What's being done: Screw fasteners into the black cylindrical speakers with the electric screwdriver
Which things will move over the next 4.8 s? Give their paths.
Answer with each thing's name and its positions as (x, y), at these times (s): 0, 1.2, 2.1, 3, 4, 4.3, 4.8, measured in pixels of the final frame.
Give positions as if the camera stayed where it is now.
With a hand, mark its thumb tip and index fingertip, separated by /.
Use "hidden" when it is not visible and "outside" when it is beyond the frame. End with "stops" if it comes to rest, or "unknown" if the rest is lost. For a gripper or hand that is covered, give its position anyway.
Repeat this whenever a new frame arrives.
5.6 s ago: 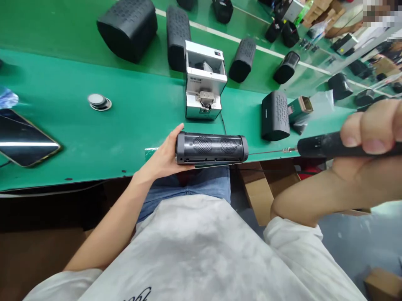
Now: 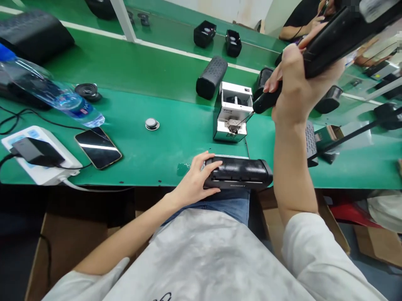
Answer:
black cylindrical speaker: (239, 173) (237, 173) (230, 171) (237, 171) stops
black electric screwdriver: (320, 54) hidden (243, 94) (299, 59) (280, 106) (256, 106) (272, 98)
left hand: (217, 187)/(224, 162) (220, 190)/(213, 151) (221, 192)/(214, 153) stops

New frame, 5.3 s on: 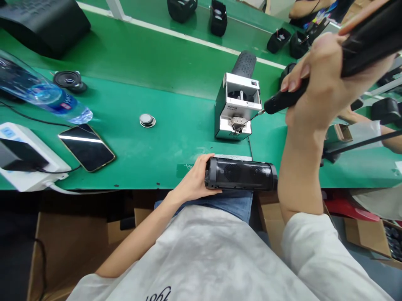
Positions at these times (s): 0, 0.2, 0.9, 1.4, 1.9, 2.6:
black electric screwdriver: (342, 60) (321, 60) (337, 98) (349, 127) (339, 134) (393, 92)
right hand: (325, 43)/(347, 45) (295, 48)/(320, 46) unknown

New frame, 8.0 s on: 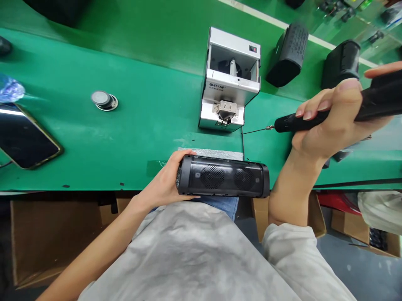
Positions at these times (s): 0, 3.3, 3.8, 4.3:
black cylindrical speaker: (224, 177) (212, 181) (210, 176) (225, 178)

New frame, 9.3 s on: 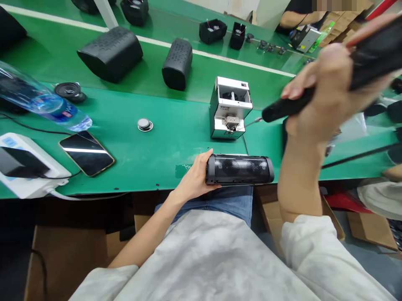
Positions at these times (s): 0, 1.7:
black electric screwdriver: (342, 77) outside
right hand: (302, 67)/(308, 80) (375, 170)/outside

